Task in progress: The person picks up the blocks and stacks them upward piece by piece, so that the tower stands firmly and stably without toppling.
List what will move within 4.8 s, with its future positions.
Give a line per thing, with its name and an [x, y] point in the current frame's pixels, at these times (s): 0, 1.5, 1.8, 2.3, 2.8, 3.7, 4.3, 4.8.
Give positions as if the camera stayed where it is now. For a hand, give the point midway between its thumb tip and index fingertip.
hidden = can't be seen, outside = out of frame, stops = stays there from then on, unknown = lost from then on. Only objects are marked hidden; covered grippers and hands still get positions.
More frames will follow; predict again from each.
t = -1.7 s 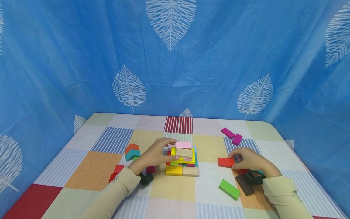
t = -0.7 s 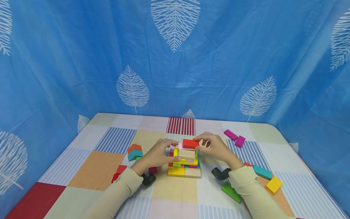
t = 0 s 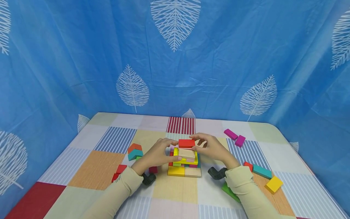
green rectangular block: [230, 192] [230, 192] [230, 192] [230, 192] [232, 192] [221, 189] [205, 157] [192, 152]
right hand: [192, 144] [195, 146] [200, 144] [221, 179] [233, 194] [227, 188] [211, 159] [199, 155]

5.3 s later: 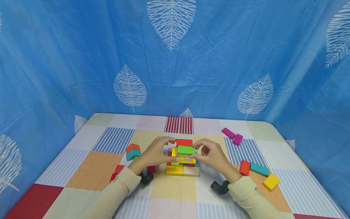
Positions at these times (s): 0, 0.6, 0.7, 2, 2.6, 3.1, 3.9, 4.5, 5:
orange-red rectangular block: [245, 167] [245, 167] [245, 167] [245, 167] [245, 167] [240, 166] [225, 147] [203, 140] [191, 140]
right hand: [193, 153] [194, 147] [194, 148] [214, 148] [246, 163] [245, 166] [231, 151] [209, 143] [197, 142]

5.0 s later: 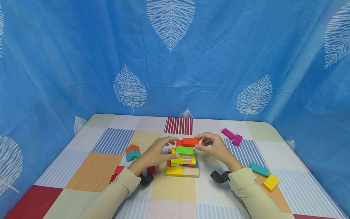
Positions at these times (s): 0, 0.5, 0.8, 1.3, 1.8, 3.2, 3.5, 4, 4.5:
dark brown rectangular block: hidden hidden hidden hidden hidden [245, 185] [239, 187] [222, 170] [205, 152]
right hand: [197, 143] [191, 142] [190, 142] [190, 142] [201, 144] [243, 181] [241, 183] [229, 171] [212, 154]

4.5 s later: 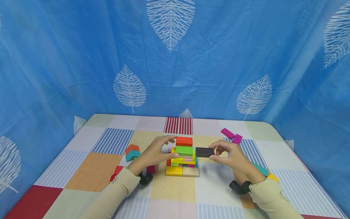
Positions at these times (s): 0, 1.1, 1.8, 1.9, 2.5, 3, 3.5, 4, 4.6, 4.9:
dark brown rectangular block: [205, 152] [185, 147] stops
teal rectangular block: [261, 170] [261, 170] [261, 170] [261, 170] [261, 170] [258, 169] [248, 167] [241, 165] [218, 146] [209, 142]
right hand: [211, 154] [192, 146] [197, 146] [200, 146] [248, 155] [261, 167] [250, 168] [247, 167] [224, 149] [215, 144]

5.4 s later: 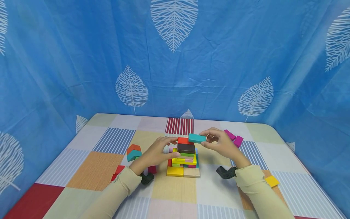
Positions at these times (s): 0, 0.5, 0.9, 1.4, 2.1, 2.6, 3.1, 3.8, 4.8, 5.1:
teal rectangular block: [197, 139] [188, 139] stops
yellow rectangular block: [271, 181] [271, 181] [271, 181] [271, 181] [271, 181] [271, 181] [271, 181] [262, 180] [230, 161] [218, 156]
right hand: [202, 140] [193, 140] [191, 140] [191, 140] [218, 149] [248, 161] [272, 173] [269, 182] [236, 163] [225, 158]

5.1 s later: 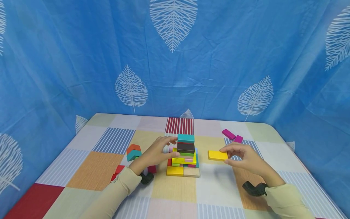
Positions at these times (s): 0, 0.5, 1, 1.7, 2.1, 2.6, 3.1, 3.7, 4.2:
yellow rectangular block: [218, 156] [200, 149] [189, 146] stops
small green cube: hidden hidden hidden hidden hidden hidden [150, 157] [150, 156] [166, 139]
left hand: [180, 147] [179, 147] [179, 147] [179, 143] [180, 143] [180, 143] [168, 146] [150, 159] [167, 142]
right hand: [224, 157] [206, 151] [196, 149] [194, 142] [194, 142] [194, 143] [192, 145] stops

